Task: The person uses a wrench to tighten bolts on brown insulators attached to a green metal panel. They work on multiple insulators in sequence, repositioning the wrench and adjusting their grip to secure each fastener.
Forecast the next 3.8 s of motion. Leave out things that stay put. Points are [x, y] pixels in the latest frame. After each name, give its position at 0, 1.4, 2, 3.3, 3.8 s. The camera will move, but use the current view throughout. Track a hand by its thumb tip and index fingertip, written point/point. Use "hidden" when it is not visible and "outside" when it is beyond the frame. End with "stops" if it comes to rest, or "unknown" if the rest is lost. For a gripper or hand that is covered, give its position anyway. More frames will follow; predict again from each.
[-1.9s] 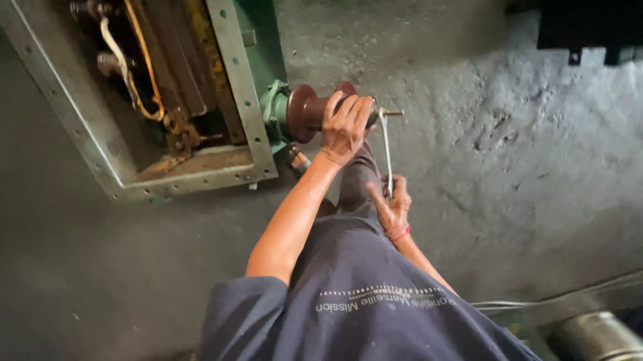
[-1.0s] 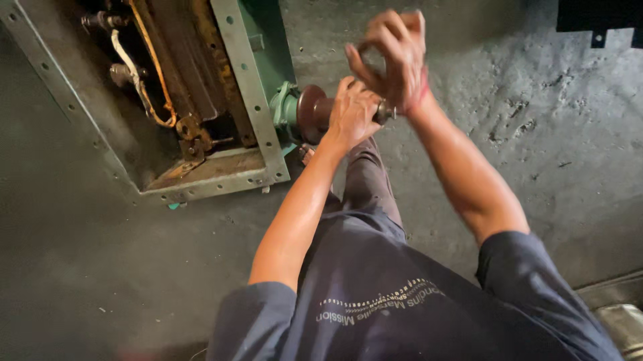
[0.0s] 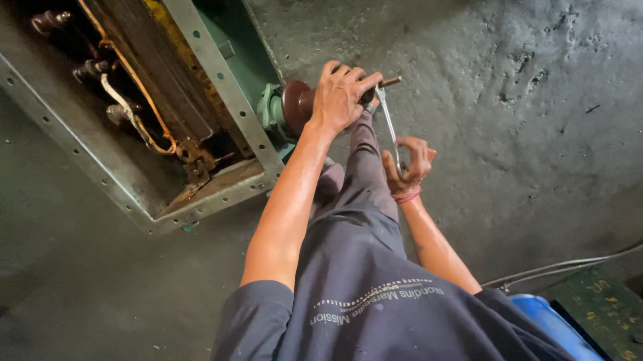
silver open-ended wrench: [391, 130] [387, 132] [368, 41] [450, 171] [440, 66]
left hand: [377, 103]/[380, 79] [363, 98]/[357, 83] [367, 108]/[359, 81] [380, 78]/[367, 84] [372, 106]/[374, 78]
right hand: [380, 152]/[395, 149] [371, 153]/[385, 142] [326, 34]/[344, 18] [435, 151]/[434, 162] [409, 77]/[408, 75]

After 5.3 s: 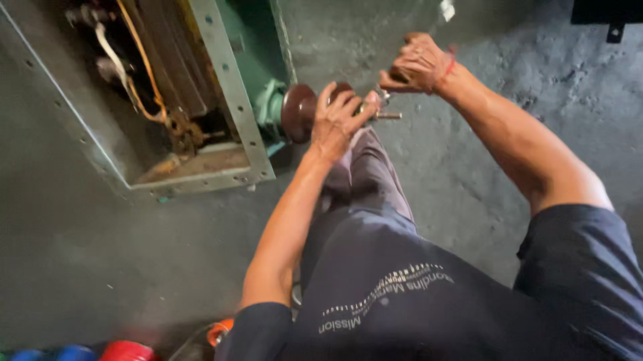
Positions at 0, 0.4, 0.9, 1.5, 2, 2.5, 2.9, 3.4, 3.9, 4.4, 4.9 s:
silver open-ended wrench: [416, 55] [388, 55] [403, 59] [424, 109] [406, 103] outside outside outside outside outside outside
left hand: [360, 128]/[373, 110] [361, 125]/[367, 112] [363, 123]/[369, 107] [418, 141]/[400, 144] [393, 153]/[378, 141] [191, 101]/[186, 99] [175, 90]/[161, 85] [182, 82]/[174, 75] [173, 34]/[153, 24] [162, 44]/[142, 30] [166, 50]/[155, 40]
right hand: [383, 88]/[411, 85] [359, 91]/[392, 86] [377, 81]/[396, 80] [381, 127]/[396, 120] [421, 52]/[409, 71] outside outside outside outside outside outside

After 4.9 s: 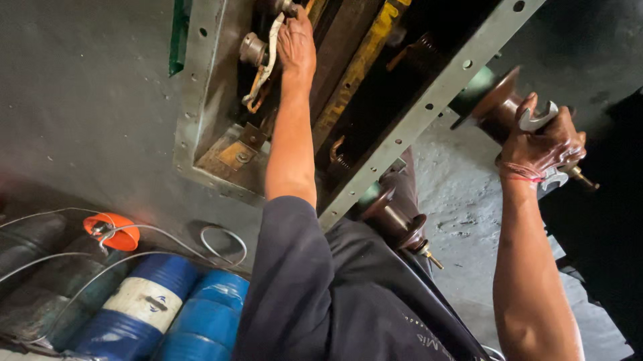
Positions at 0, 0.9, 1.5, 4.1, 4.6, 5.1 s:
silver open-ended wrench: [546, 148] [571, 137] [569, 137] [533, 151] [526, 149] [528, 148]
left hand: [299, 26]/[296, 9] [252, 72]/[261, 79] [251, 73]/[263, 84] unknown
right hand: [533, 106]/[539, 121] [553, 94]/[564, 94] [551, 92]/[567, 90] [517, 115]/[527, 143] [517, 111]/[524, 139] [513, 109]/[518, 134]

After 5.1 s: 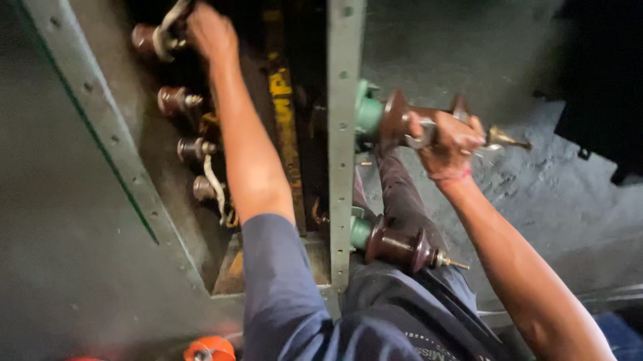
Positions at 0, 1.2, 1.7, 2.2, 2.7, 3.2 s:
silver open-ended wrench: [447, 140] [549, 224] [528, 216] [533, 204] [557, 213] [533, 216]
left hand: [223, 0]/outside [512, 158]/[537, 133] [516, 149]/[526, 135] [474, 156]/[502, 114] [474, 156]/[492, 116] [497, 159]/[509, 129]
right hand: [411, 119]/[432, 132] [539, 208]/[539, 229] [520, 200]/[519, 220] [530, 189]/[528, 206] [563, 189]/[546, 198] [525, 196]/[528, 209]

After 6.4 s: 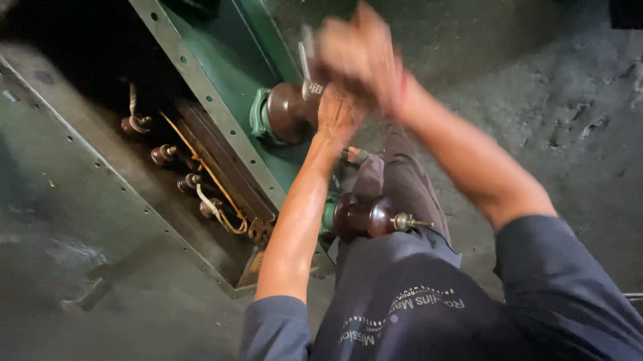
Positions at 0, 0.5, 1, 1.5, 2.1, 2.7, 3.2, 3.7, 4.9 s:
silver open-ended wrench: [327, 66] [387, 133] [382, 34] [378, 125] [395, 130] [343, 36] [395, 57] [355, 118] [387, 94]
left hand: [369, 91]/[362, 72] [359, 85]/[359, 68] [362, 88]/[361, 80] [366, 87]/[360, 74] [364, 94]/[367, 80] [367, 95]/[363, 82] [374, 91]/[365, 73] [370, 89]/[366, 75] [377, 100]/[370, 42]
right hand: [332, 60]/[333, 49] [382, 200]/[388, 185] outside [367, 177]/[375, 166] [394, 184]/[408, 178] [322, 26]/outside [398, 35]/[404, 32] [355, 140]/[341, 135] [369, 90]/[375, 77]

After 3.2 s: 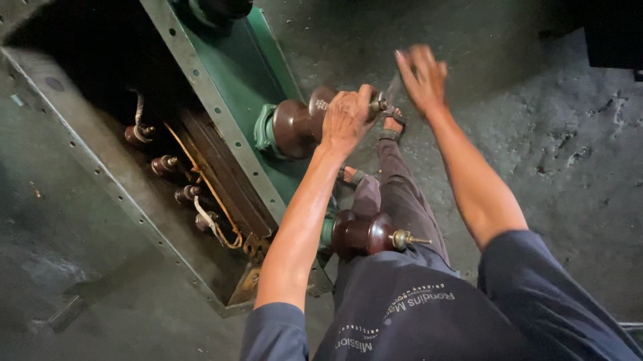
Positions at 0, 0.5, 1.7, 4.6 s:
silver open-ended wrench: [396, 82] [359, 134] [389, 115] [405, 78]
left hand: [376, 112]/[370, 93] [372, 110]/[370, 96] [379, 120]/[375, 65] [380, 127]/[364, 100]
right hand: [400, 62]/[405, 60] [358, 155]/[345, 149] [372, 110]/[378, 98] [416, 60]/[418, 41]

